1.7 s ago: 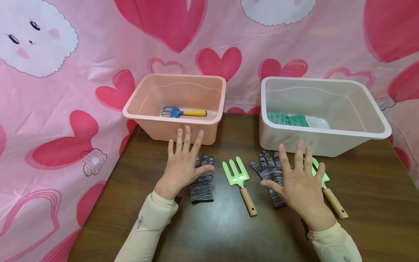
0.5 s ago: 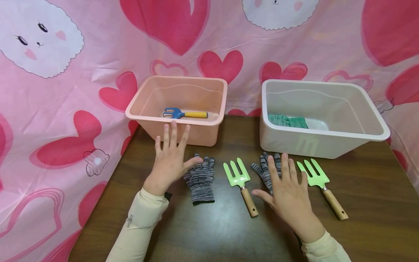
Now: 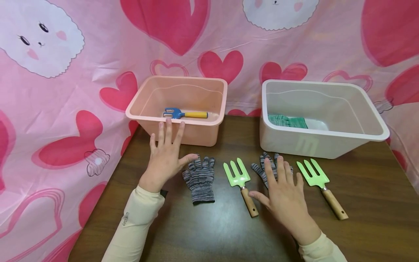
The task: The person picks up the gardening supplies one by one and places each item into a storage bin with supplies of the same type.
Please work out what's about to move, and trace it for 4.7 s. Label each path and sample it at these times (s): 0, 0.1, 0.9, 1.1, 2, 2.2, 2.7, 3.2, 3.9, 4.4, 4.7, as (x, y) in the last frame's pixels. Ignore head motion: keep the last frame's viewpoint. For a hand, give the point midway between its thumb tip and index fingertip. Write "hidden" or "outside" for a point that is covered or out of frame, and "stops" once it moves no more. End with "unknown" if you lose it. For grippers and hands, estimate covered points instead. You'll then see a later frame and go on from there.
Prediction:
left hand: (189, 141) (188, 140) (176, 133) (172, 130) (157, 118) (155, 116) unknown
right hand: (259, 177) (259, 178) (255, 182) (253, 184) (250, 188) (249, 189) (247, 192) (247, 193) (245, 197) (247, 198) (249, 204)

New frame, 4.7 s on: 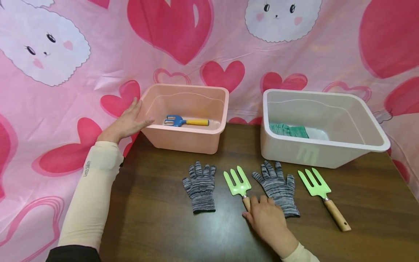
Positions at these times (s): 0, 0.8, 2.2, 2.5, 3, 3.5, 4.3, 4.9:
green garden fork with wooden handle: (242, 193) (241, 195) (254, 172) (257, 169) (262, 161) (262, 152) (254, 135) (249, 126)
right hand: (250, 213) (256, 216) (274, 188) (277, 182) (284, 175) (285, 167) (278, 149) (272, 139)

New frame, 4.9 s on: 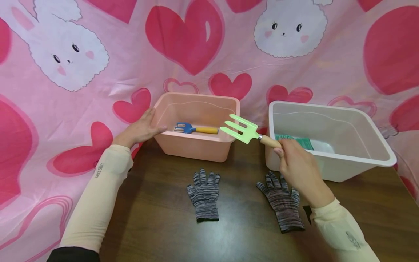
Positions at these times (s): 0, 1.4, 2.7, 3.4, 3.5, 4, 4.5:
green garden fork with wooden handle: (255, 135) (239, 121) (221, 107) (209, 101) (209, 102) (207, 103) (203, 104)
right hand: (278, 148) (260, 131) (241, 115) (229, 107) (229, 106) (225, 105) (221, 105)

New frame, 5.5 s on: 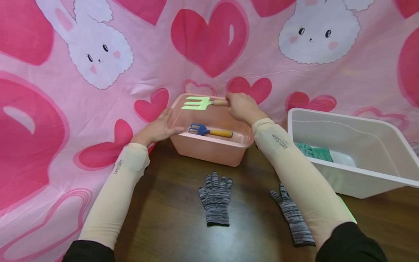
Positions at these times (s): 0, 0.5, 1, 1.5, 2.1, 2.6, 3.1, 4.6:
right hand: (228, 104) (225, 105) (224, 104) (216, 101) unknown

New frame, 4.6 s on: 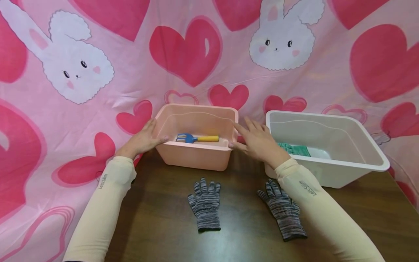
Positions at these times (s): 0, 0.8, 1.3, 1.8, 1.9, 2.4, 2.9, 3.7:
right hand: (231, 134) (244, 146) (258, 154) (268, 161) (271, 163) (286, 173) (297, 181) (319, 198)

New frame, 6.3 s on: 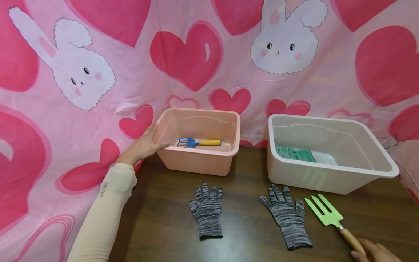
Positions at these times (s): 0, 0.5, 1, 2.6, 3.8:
green garden fork with wooden handle: hidden hidden (343, 219) (329, 208) (323, 201)

